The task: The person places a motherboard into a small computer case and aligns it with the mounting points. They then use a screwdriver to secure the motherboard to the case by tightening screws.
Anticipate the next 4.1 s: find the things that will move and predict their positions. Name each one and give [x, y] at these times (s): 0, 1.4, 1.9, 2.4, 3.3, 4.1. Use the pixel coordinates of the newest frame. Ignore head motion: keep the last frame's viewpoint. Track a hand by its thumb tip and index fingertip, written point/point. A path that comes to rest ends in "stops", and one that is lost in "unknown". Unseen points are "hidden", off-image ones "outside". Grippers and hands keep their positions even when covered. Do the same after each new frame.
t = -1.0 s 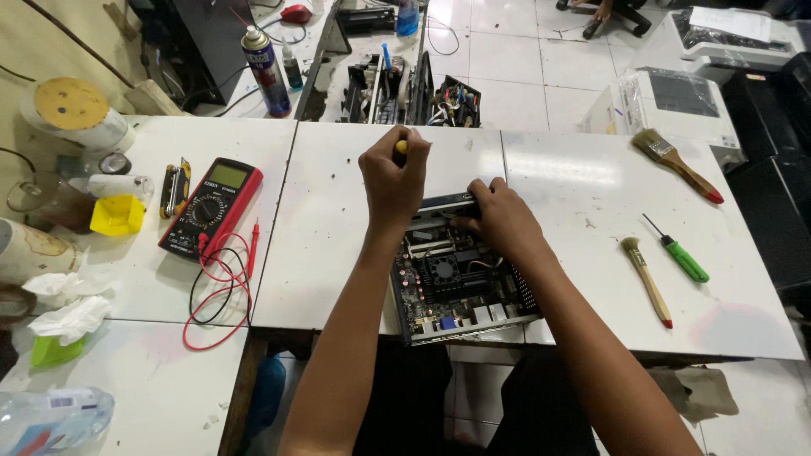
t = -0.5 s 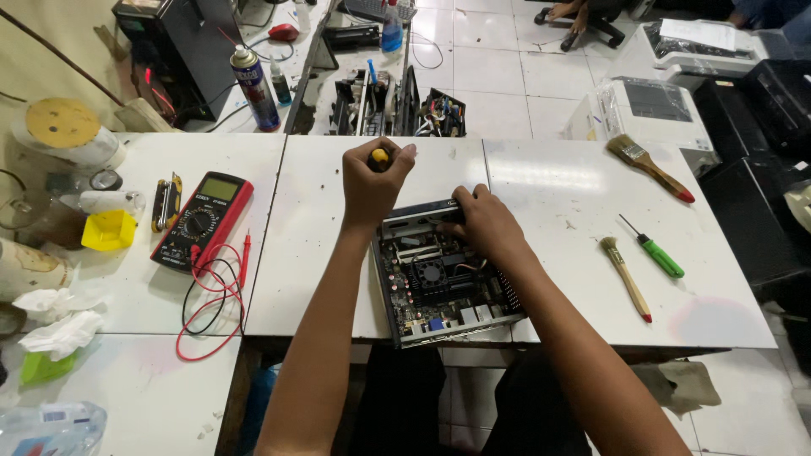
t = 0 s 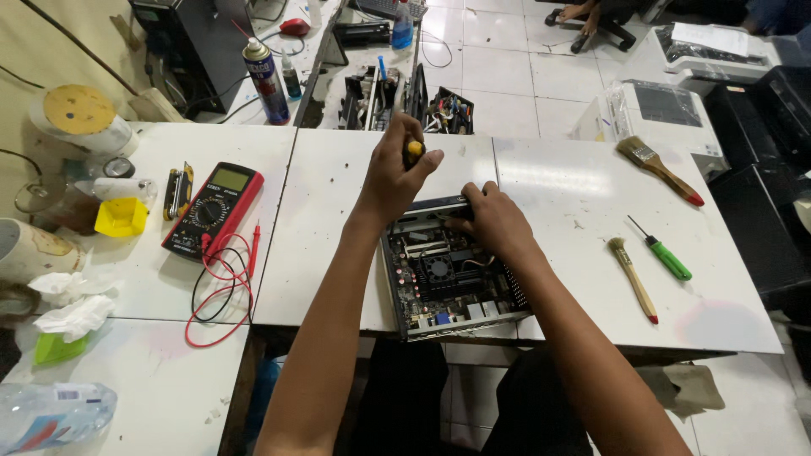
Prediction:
yellow and black screwdriver: [412, 155] [402, 158] [413, 178] [396, 180] hidden [408, 159]
left hand: [441, 146]/[419, 139] [417, 135]/[417, 161] [418, 140]/[422, 155] [400, 141]/[400, 147] [401, 145]/[410, 167] [430, 138]/[424, 155]

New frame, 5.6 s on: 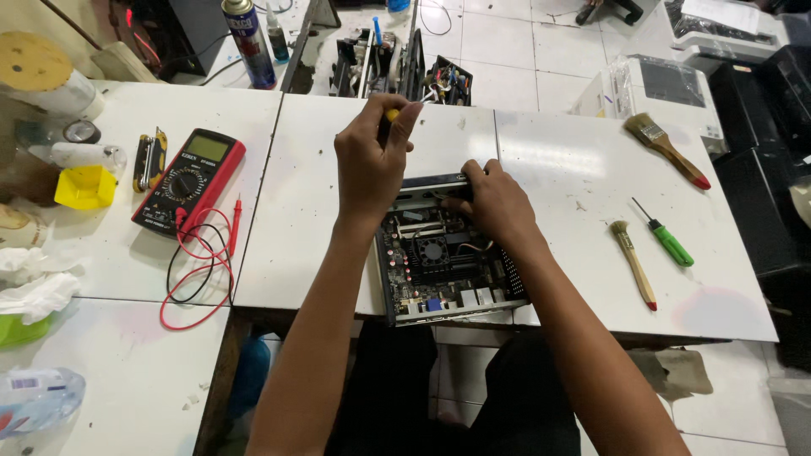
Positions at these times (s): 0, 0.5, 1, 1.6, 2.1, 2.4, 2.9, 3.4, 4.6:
yellow and black screwdriver: [389, 127] [384, 127] [378, 128] [388, 131] [380, 148] [405, 132] [451, 147] [386, 153] [372, 131]
left hand: [414, 105]/[407, 111] [410, 113]/[414, 143] [416, 100]/[396, 131] [418, 107]/[404, 133] [406, 114]/[391, 129] [430, 132]/[414, 107] [469, 133]/[457, 156] [400, 105]/[401, 112] [391, 100]/[390, 127]
right hand: [455, 204]/[466, 176] [444, 201]/[468, 177] [445, 201]/[468, 176] [444, 201]/[469, 177] [442, 199]/[468, 176] [444, 200]/[468, 177] [453, 203]/[469, 172] [445, 198]/[469, 177] [440, 196]/[442, 163]

